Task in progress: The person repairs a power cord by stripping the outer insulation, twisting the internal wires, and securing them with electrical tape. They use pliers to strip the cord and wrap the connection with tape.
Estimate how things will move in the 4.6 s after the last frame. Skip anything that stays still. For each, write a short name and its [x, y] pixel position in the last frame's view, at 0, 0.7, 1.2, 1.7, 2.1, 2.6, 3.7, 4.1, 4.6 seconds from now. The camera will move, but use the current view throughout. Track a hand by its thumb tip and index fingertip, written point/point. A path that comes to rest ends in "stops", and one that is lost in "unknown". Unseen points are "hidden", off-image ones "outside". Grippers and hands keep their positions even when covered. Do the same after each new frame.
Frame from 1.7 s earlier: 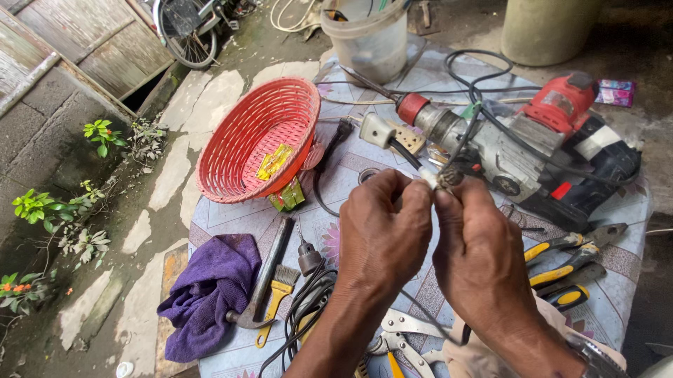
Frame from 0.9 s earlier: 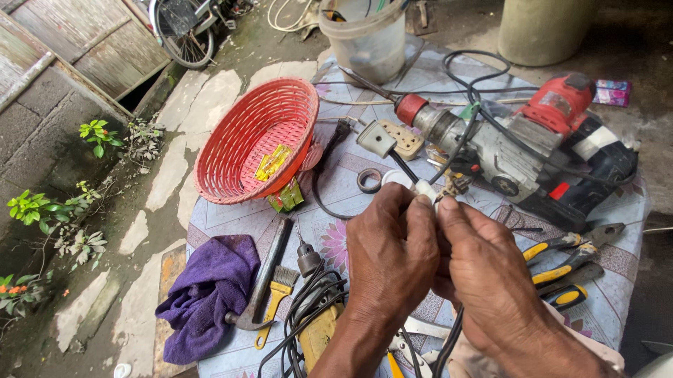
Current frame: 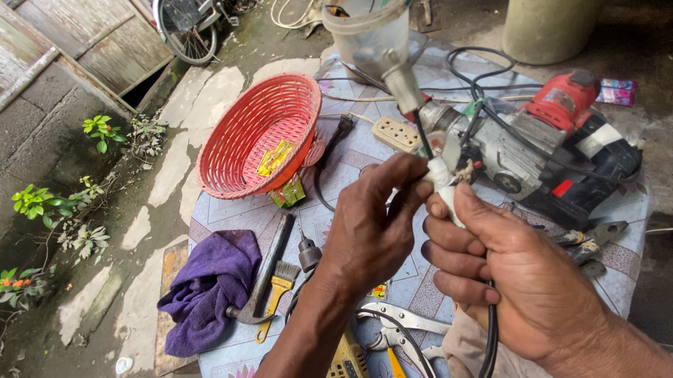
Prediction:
black power cord with white plug: [436, 173] [422, 189] [428, 183] [435, 177] [433, 173] [432, 187] [456, 184] [402, 191] [407, 166]
thin roll of whitish tape: [452, 147] [478, 144] [415, 159] [413, 188] hidden hidden [345, 206] [347, 196] [337, 207]
left hand: [426, 189]/[421, 174] [394, 180]/[405, 145] [463, 126]/[428, 152] [422, 193]/[404, 238] [431, 188]/[423, 205] [419, 199]/[411, 206] [349, 207]/[347, 212] [351, 201]/[350, 208] [345, 212]/[343, 218]
right hand: [463, 184]/[437, 218] [437, 206]/[415, 198] [447, 206]/[443, 189] [454, 188]/[440, 205] [456, 174]/[438, 193] [454, 192]/[434, 209] [426, 181]/[439, 199] [379, 198]/[380, 206] [397, 169]/[408, 193]

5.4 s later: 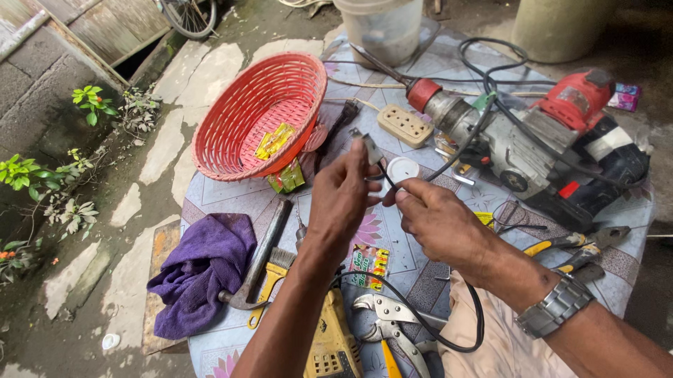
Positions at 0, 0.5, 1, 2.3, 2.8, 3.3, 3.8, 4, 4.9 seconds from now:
black power cord with white plug: [395, 189] [411, 192] [409, 191] [355, 235] [364, 234] [385, 184] [407, 183] [391, 206] [395, 220]
yellow electric drill: [330, 331] [330, 331] [330, 331] [330, 331] [330, 331] [330, 331] [330, 331] [330, 331] [312, 368]
left hand: [357, 147]/[375, 170] [359, 127]/[387, 152] [337, 111]/[369, 122] [348, 103]/[338, 122] [337, 113]/[326, 131] [265, 88]/[277, 99] [275, 136]/[283, 150] [265, 196]/[274, 203] [355, 307]/[287, 269]
right hand: [399, 192]/[385, 210] [402, 207]/[393, 194] [429, 210]/[411, 222] [412, 290]/[379, 319] [425, 303]/[418, 339] [446, 240]/[423, 240] [470, 220]/[461, 225] [468, 232]/[467, 218] [448, 224]/[442, 216]

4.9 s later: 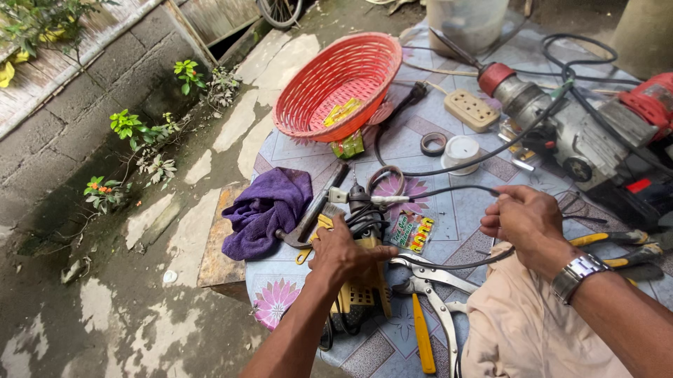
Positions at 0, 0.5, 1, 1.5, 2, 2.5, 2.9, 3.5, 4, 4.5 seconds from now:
black power cord with white plug: [447, 190] [435, 172] [356, 133] [223, 136] [227, 211] [268, 192] [315, 226] [132, 348] [215, 364] [299, 300]
yellow electric drill: [360, 278] [350, 282] [264, 298] [163, 376] outside outside outside [272, 321] [315, 276] [262, 246]
left hand: [398, 255]/[338, 218] [388, 245]/[351, 230] [303, 226]/[306, 229] [213, 253]/[241, 263] [232, 308]/[246, 316] [279, 337]/outside [309, 287]/[287, 290] [44, 314]/[67, 314] [134, 329]/[149, 327] [291, 298]/[307, 287]
right hand: [501, 198]/[496, 193] [483, 185]/[478, 175] [413, 136]/[406, 124] [243, 219]/[255, 226] outside/[280, 347] outside/[321, 334] outside/[328, 314] [349, 270]/[356, 246] [379, 226]/[374, 223] [322, 196]/[330, 159]

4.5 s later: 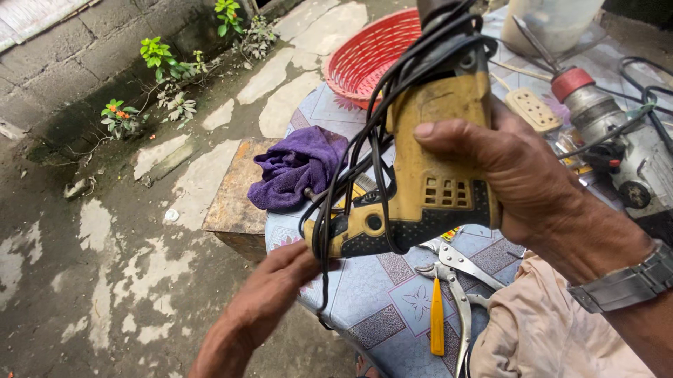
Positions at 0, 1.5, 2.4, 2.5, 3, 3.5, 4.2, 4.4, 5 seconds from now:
black power cord with white plug: [324, 262] [264, 302] [401, 213] [409, 216] [334, 124] [357, 188] [417, 144] [436, 140] [417, 107]
yellow electric drill: [440, 142] [523, 181] [599, 138] [599, 144] [549, 222] [654, 58] outside outside outside
left hand: [318, 258]/[333, 252] [235, 245]/[234, 248] [436, 159]/[452, 143] [420, 132]/[436, 127] [252, 66]/[267, 87] [377, 207]/[386, 192] [437, 142]/[448, 145] [456, 82]/[489, 98] outside
right hand: [428, 138]/[422, 111] [491, 167]/[496, 153] [517, 145]/[457, 143] [529, 174]/[466, 144] [502, 240]/[479, 180] [618, 27]/[535, 43] [644, 23]/[546, 48] [646, 36]/[548, 60] [561, 205]/[537, 92]

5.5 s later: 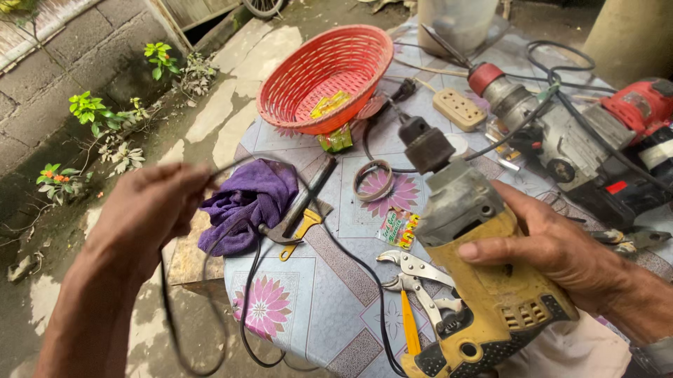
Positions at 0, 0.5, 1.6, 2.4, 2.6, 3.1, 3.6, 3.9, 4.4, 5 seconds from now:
black power cord with white plug: [221, 173] [257, 228] [316, 191] [331, 208] [320, 210] [322, 225] [348, 210] [371, 224] [339, 300] [347, 309]
yellow electric drill: [492, 273] [491, 301] [463, 297] [452, 304] stops
metal claw hammer: [302, 205] [302, 205] [302, 205] [302, 205] [302, 205] [302, 205] [302, 205] [302, 205] [308, 216] [320, 234]
left hand: [196, 179]/[208, 196] [209, 265]/[220, 266] [295, 199]/[302, 206] [308, 213]/[317, 218] [328, 213]/[323, 228] [242, 261]/[246, 265] [235, 211]/[235, 220] [249, 240]/[247, 250] [279, 240]/[291, 238] [327, 283]/[323, 261]
right hand: [471, 249]/[455, 200] [466, 263]/[462, 224] [431, 253]/[437, 242] [421, 201]/[424, 178] [335, 204]/[339, 213] [416, 206]/[419, 223] [507, 217]/[515, 235] [564, 206]/[568, 229] [443, 237]/[419, 258] [363, 256]/[381, 278]

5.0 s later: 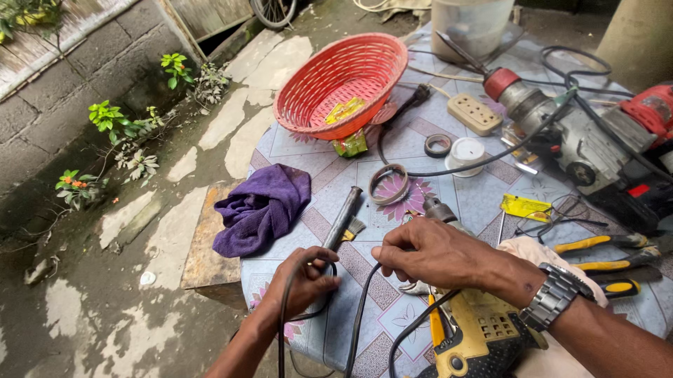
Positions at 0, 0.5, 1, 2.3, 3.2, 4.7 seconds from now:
black power cord with white plug: [360, 310] [372, 309] [377, 307] [300, 259] [300, 297] [306, 326]
metal claw hammer: [334, 233] [322, 232] [285, 217] [307, 218] [319, 206] [313, 215]
left hand: [339, 284]/[334, 263] [327, 289]/[315, 280] [273, 253]/[277, 251] [304, 259]/[301, 254] [302, 242]/[307, 231] [270, 153]/[273, 140]
right hand: [377, 255]/[394, 278] [386, 265]/[409, 285] [383, 276]/[406, 289] [324, 229]/[322, 230] [293, 283]/[294, 269] [314, 332]/[309, 322]

